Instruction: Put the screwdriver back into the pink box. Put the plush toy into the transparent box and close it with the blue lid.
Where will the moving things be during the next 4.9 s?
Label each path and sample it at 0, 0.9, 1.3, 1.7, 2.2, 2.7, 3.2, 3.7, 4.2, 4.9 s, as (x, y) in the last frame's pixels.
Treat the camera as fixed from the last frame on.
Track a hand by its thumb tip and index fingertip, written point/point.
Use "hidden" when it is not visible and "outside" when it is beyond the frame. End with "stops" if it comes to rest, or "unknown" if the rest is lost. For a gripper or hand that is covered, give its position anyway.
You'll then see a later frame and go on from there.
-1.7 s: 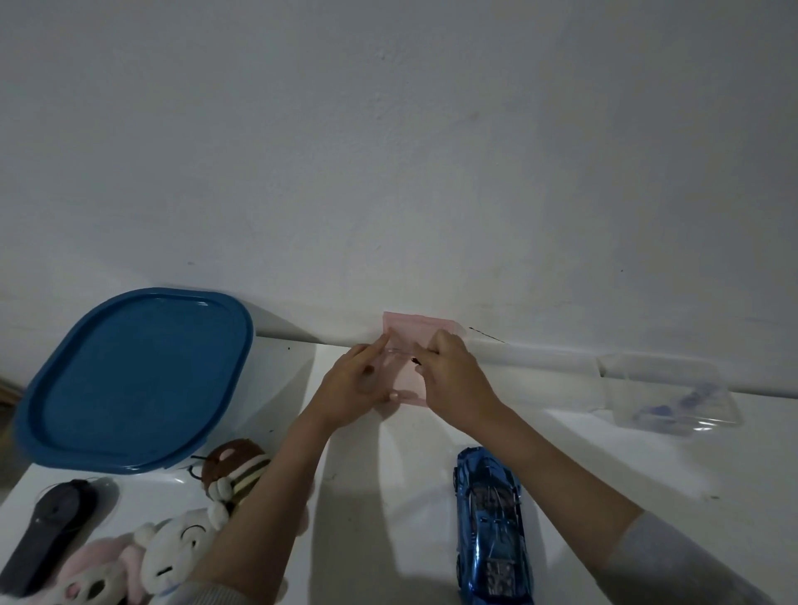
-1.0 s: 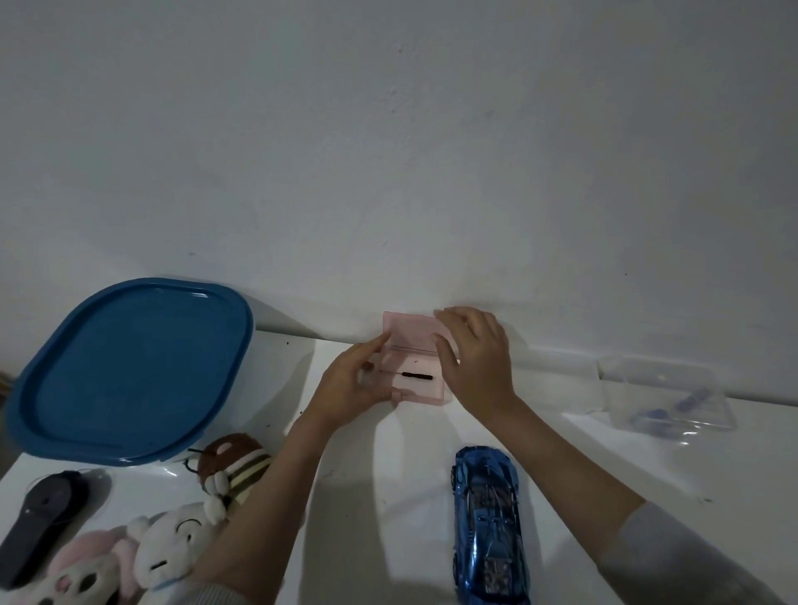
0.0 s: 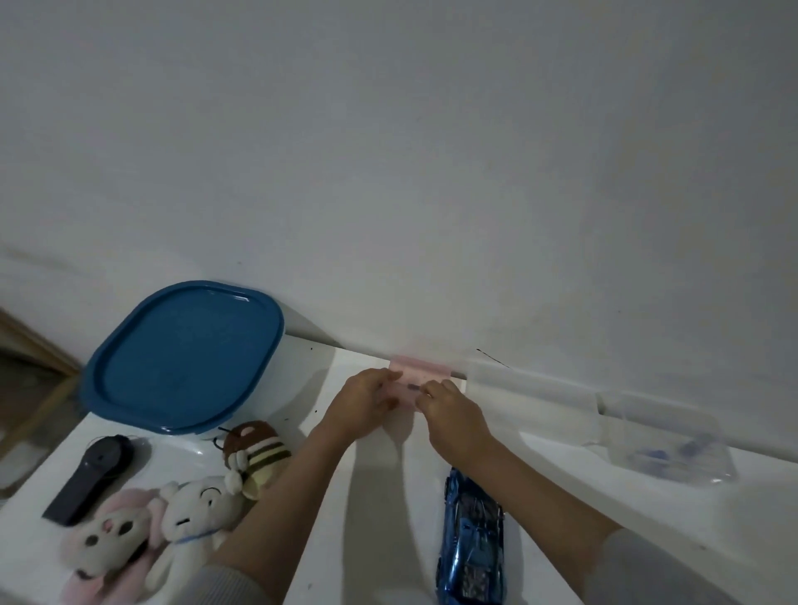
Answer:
blue plastic lid: (185, 357) (194, 356) (216, 352) (226, 341) (322, 399) (612, 571) (633, 599) (664, 576) stops
left hand: (395, 399)/(396, 372) (115, 350)/(98, 327) (117, 350)/(116, 320) (108, 343)/(114, 312) (182, 420)/(187, 384) outside outside outside (113, 562)/(106, 483) (127, 569)/(135, 485)
right hand: (441, 413)/(419, 396) (223, 361)/(248, 359) (237, 359)/(262, 339) (230, 350)/(265, 318) (329, 432)/(361, 401) outside outside (468, 546)/(485, 501) (141, 570)/(196, 470) (156, 561)/(215, 475)

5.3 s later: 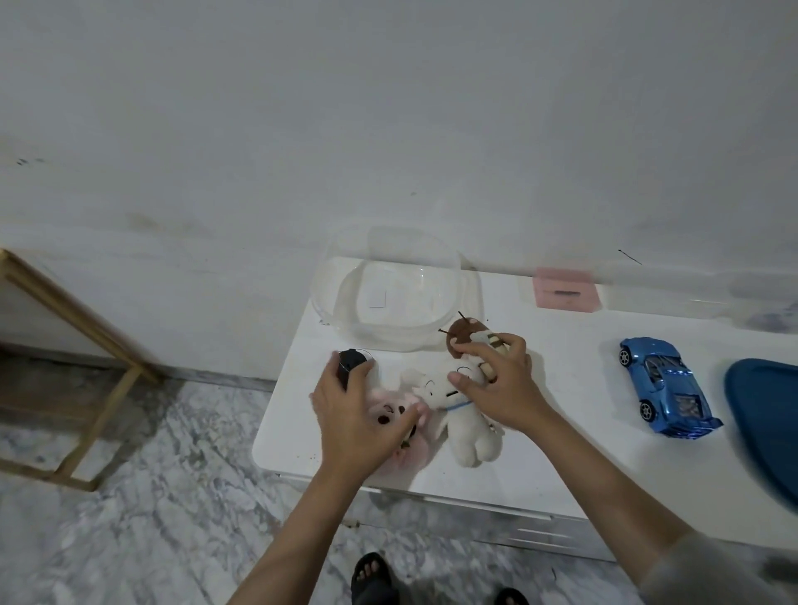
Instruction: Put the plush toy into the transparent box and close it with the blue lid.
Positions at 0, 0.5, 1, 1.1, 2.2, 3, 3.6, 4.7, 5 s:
blue plastic lid: (774, 422) (774, 422) (774, 422) (774, 422) (774, 422) (774, 422) (774, 422) (774, 367) (671, 251)
white dog plush: (459, 405) (481, 392) (422, 296) (386, 262) (372, 275) stops
striped bee plush: (478, 341) (496, 341) (497, 249) (467, 238) (418, 268) stops
pink flower plush: (397, 424) (397, 424) (397, 424) (397, 424) (387, 426) (406, 270) (412, 310) stops
black handheld device: (350, 371) (350, 371) (350, 371) (350, 371) (344, 376) (351, 262) (375, 303) (366, 308) (366, 308)
left hand: (427, 406)/(378, 363) (500, 417)/(472, 354) (443, 323)/(414, 260) (407, 287)/(374, 232) (359, 390)/(337, 355) (349, 286)/(346, 259) (372, 289)/(365, 275) outside (742, 280)/(703, 245)
right hand: (449, 379)/(452, 352) (495, 359)/(479, 344) (506, 268)/(504, 226) (476, 257)/(481, 204) (375, 437)/(400, 383) (410, 282)/(421, 247) (444, 284)/(446, 268) outside outside

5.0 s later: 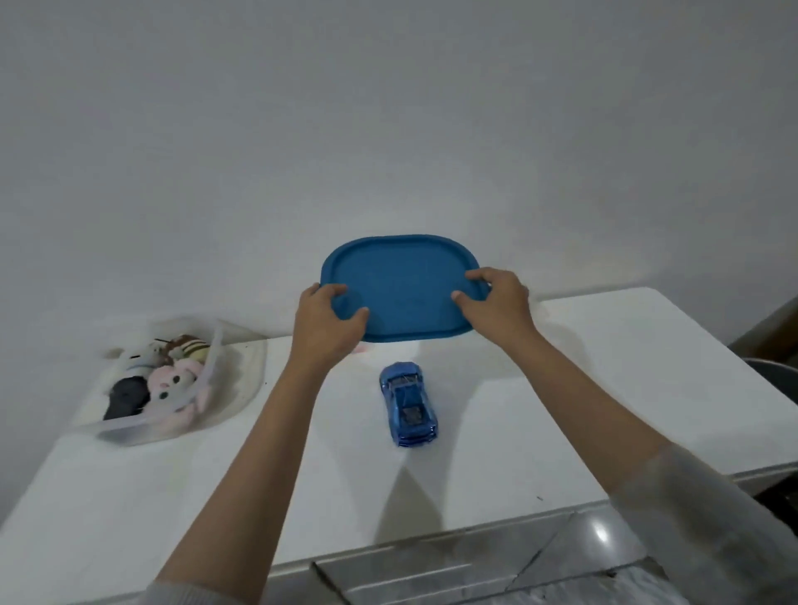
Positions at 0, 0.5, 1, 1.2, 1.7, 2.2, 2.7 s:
blue plastic lid: (405, 287) (113, 349) (130, 370) (136, 369) stops
left hand: (365, 306)/(344, 285) (76, 371)/(59, 358) (105, 388)/(86, 374) (113, 390)/(95, 371) (111, 387)/(111, 339) (123, 373)/(117, 338) (133, 372)/(115, 337)
right hand: (452, 292)/(464, 276) (158, 353)/(186, 332) (166, 379)/(194, 359) (171, 380)/(194, 343) (159, 355)/(197, 320) (161, 355)/(197, 323) (147, 363)/(190, 328)

